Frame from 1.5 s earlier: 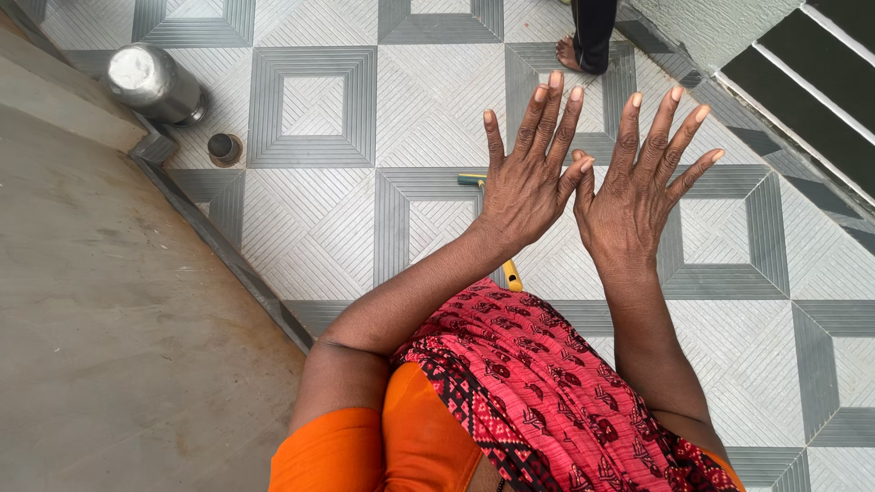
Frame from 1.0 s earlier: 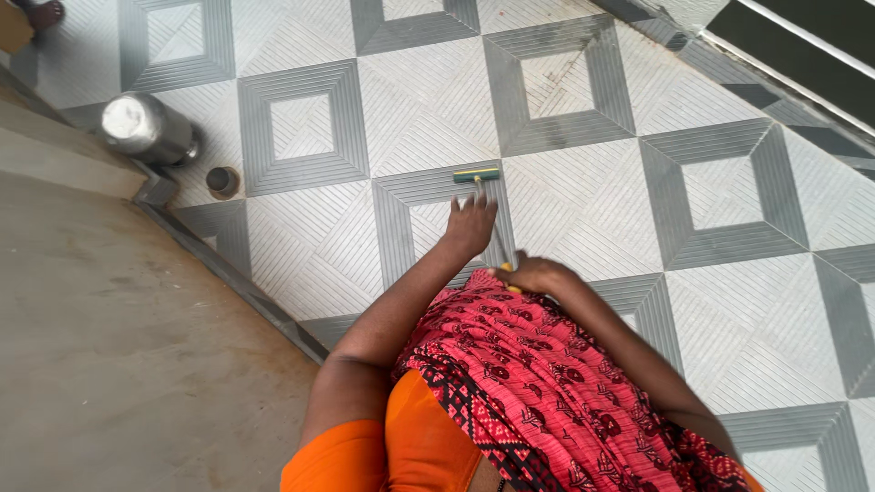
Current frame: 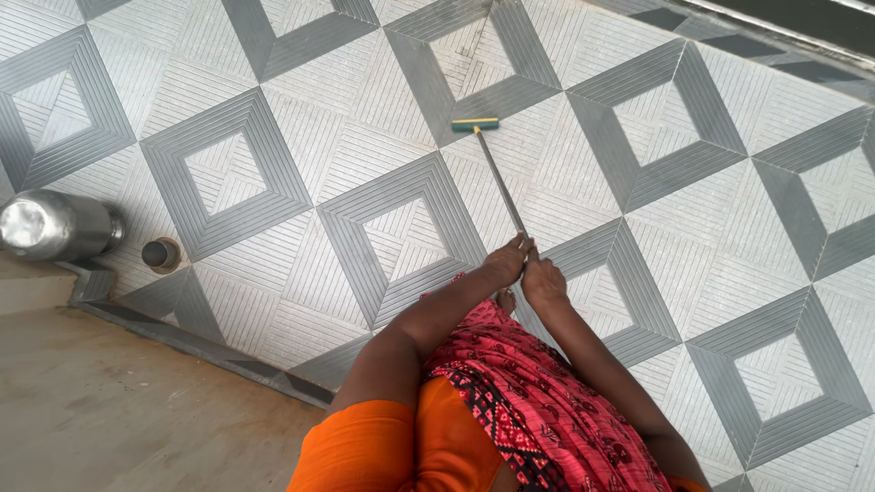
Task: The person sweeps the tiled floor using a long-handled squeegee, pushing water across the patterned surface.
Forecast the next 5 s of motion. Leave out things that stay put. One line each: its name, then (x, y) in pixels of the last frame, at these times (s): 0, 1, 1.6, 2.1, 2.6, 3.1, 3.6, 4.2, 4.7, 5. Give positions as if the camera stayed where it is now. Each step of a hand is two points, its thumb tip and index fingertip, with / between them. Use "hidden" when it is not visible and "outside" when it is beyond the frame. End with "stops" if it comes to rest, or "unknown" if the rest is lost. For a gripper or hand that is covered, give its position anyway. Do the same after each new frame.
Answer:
long-handled green and yellow squeegee: (502, 187) (570, 197) (580, 176) (554, 179) (513, 197) (447, 273) (446, 321) (529, 363) (552, 336) (566, 390)
left hand: (520, 280)/(538, 249) (583, 272)/(595, 248) (594, 256)/(603, 225) (591, 241)/(596, 218) (542, 261)/(545, 235) (480, 328)/(489, 308) (483, 362)/(490, 339) (568, 441)/(573, 416) (554, 413)/(562, 381) (583, 448)/(589, 422)
right hand: (532, 268)/(535, 245) (599, 268)/(604, 255) (607, 238)/(611, 226) (593, 236)/(595, 227) (547, 257)/(555, 242) (479, 334)/(488, 316) (486, 377)/(491, 352) (572, 474)/(573, 443) (565, 422)/(572, 393) (600, 477)/(599, 449)

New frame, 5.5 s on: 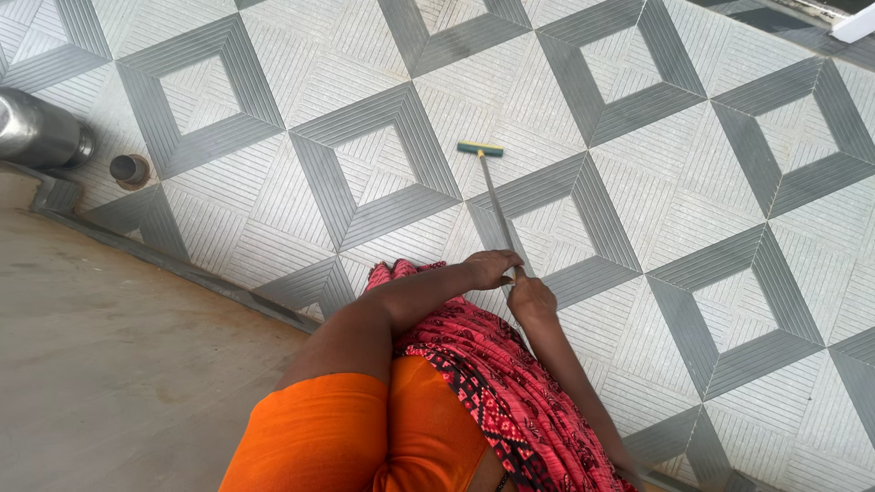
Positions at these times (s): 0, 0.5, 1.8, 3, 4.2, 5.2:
long-handled green and yellow squeegee: (499, 213) (453, 190) (310, 164) (409, 208) (563, 293) (583, 255)
left hand: (506, 281)/(519, 258) (486, 253)/(493, 230) (366, 214)/(368, 202) (422, 278)/(447, 258) (550, 369)/(571, 364) (563, 328)/(587, 315)
right hand: (518, 287)/(520, 266) (483, 259)/(484, 242) (354, 217)/(355, 203) (415, 282)/(426, 262) (563, 376)/(568, 365) (573, 332)/(580, 320)

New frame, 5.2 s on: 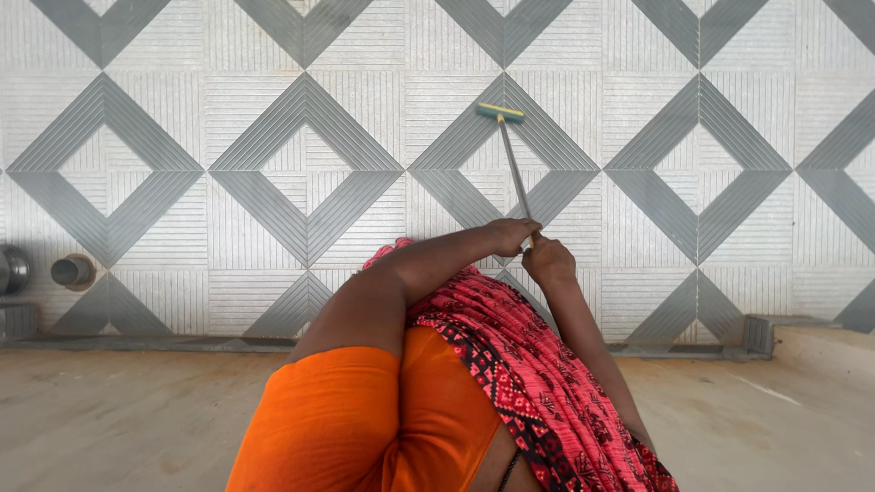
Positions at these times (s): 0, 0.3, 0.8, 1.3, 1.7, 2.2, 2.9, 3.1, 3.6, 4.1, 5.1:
long-handled green and yellow squeegee: (515, 178) (490, 185) (459, 137) (408, 93) (368, 80) (318, 56) (288, 24) outside outside outside (371, 70)
left hand: (524, 254)/(542, 233) (515, 255)/(521, 232) (491, 213)/(500, 195) (451, 162)/(459, 147) (416, 131)/(418, 117) (373, 101)/(370, 83) (342, 64)/(336, 48) (347, 58)/(341, 28) outside outside (426, 110)/(429, 93)
right hand: (531, 254)/(535, 240) (521, 261)/(522, 245) (493, 213)/(496, 193) (456, 166)/(458, 149) (421, 134)/(424, 117) (369, 97)/(371, 83) (344, 59)/(343, 53) (352, 44)/(354, 41) outside outside (410, 99)/(424, 90)

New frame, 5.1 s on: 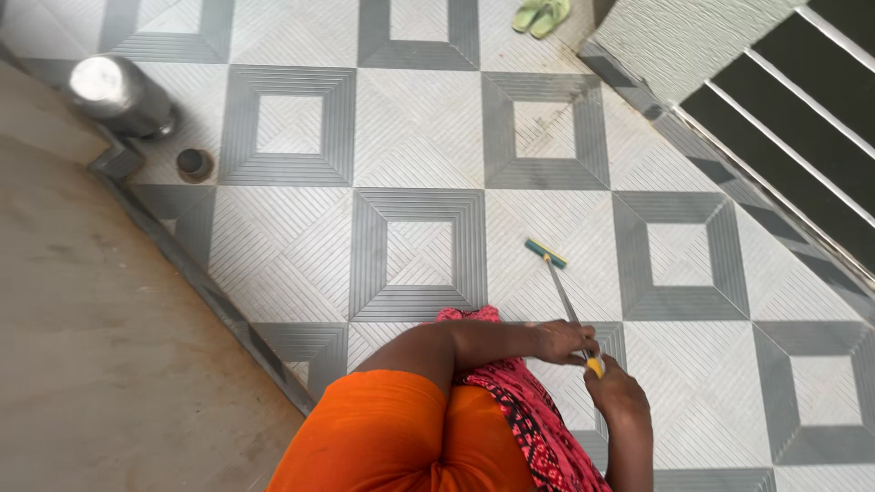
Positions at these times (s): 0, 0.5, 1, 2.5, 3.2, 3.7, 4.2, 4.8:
long-handled green and yellow squeegee: (567, 305) (548, 323) (554, 432) (466, 346) (450, 327) (452, 372) (461, 387) (509, 378)
left hand: (583, 369)/(595, 358) (551, 403)/(573, 372) outside (491, 425)/(504, 405) (473, 407)/(487, 386) (479, 458)/(492, 446) (480, 467)/(495, 455) (474, 438)/(506, 434)
right hand: (586, 366)/(597, 361) (550, 392)/(557, 377) outside (477, 437)/(489, 419) (461, 416)/(476, 400) (481, 462)/(498, 447) (483, 484)/(504, 468) (493, 465)/(510, 448)

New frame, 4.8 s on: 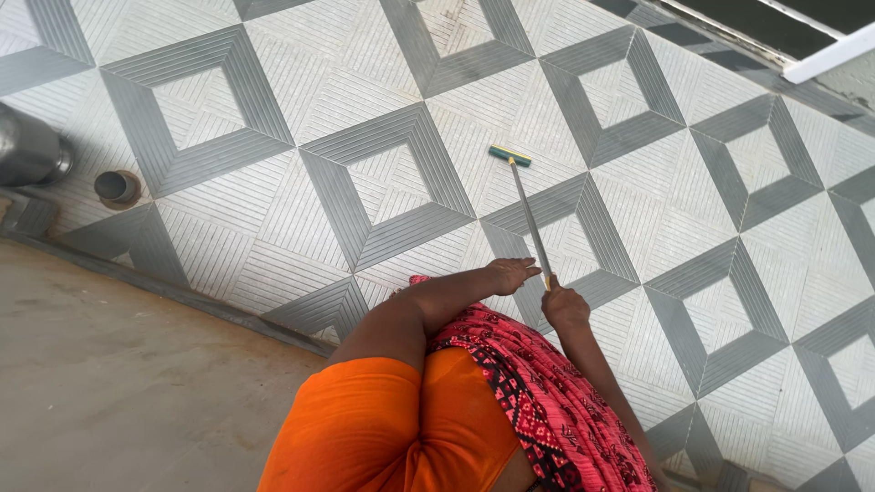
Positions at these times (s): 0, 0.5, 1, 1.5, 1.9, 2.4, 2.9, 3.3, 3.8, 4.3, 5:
long-handled green and yellow squeegee: (530, 219) (551, 247) (565, 280) (550, 266) (535, 238) (521, 222) (522, 220) (518, 232) (518, 225) (528, 222) (532, 220)
left hand: (520, 283)/(544, 268) (546, 307)/(562, 294) (559, 335)/(566, 328) (554, 326)/(562, 307) (531, 305)/(553, 284) (526, 291)/(537, 269) (529, 283)/(540, 265) (527, 301)/(537, 284) (524, 294)/(534, 282) (539, 292)/(553, 271) (539, 294)/(550, 274)
right hand: (546, 291)/(553, 275) (557, 313)/(559, 304) (575, 350)/(580, 351) (568, 342)/(568, 327) (547, 314)/(551, 298) (536, 303)/(542, 283) (535, 278)/(546, 267) (533, 304)/(534, 295) (532, 294)/(534, 299) (539, 284)/(547, 287) (544, 286)/(550, 288)

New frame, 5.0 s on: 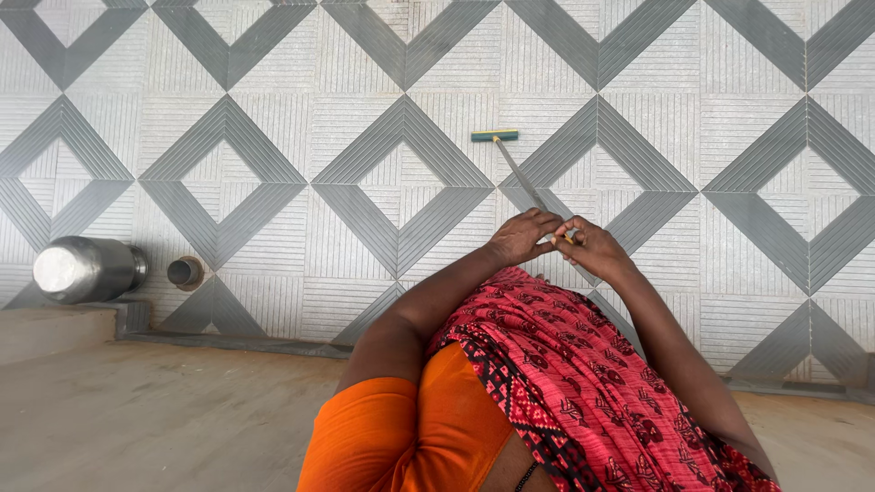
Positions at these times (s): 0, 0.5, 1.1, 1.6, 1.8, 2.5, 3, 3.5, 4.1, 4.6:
long-handled green and yellow squeegee: (524, 182) (522, 178) (507, 174) (489, 173) (485, 171) (483, 178) (492, 174) (494, 177) (477, 172) (473, 181)
left hand: (556, 253)/(562, 229) (550, 254)/(556, 230) (530, 246)/(535, 222) (513, 236)/(519, 215) (517, 237)/(520, 215) (515, 239)/(517, 219) (524, 232)/(529, 210) (535, 229)/(533, 208) (517, 219)/(515, 195) (504, 228)/(511, 206)
right hand: (554, 244)/(564, 243) (546, 250)/(557, 247) (525, 243)/(532, 242) (507, 239)/(516, 237) (512, 234)/(523, 232) (513, 238)/(524, 235) (526, 232)/(536, 229) (520, 207)/(542, 206) (501, 199)/(518, 198) (498, 231)/(507, 222)

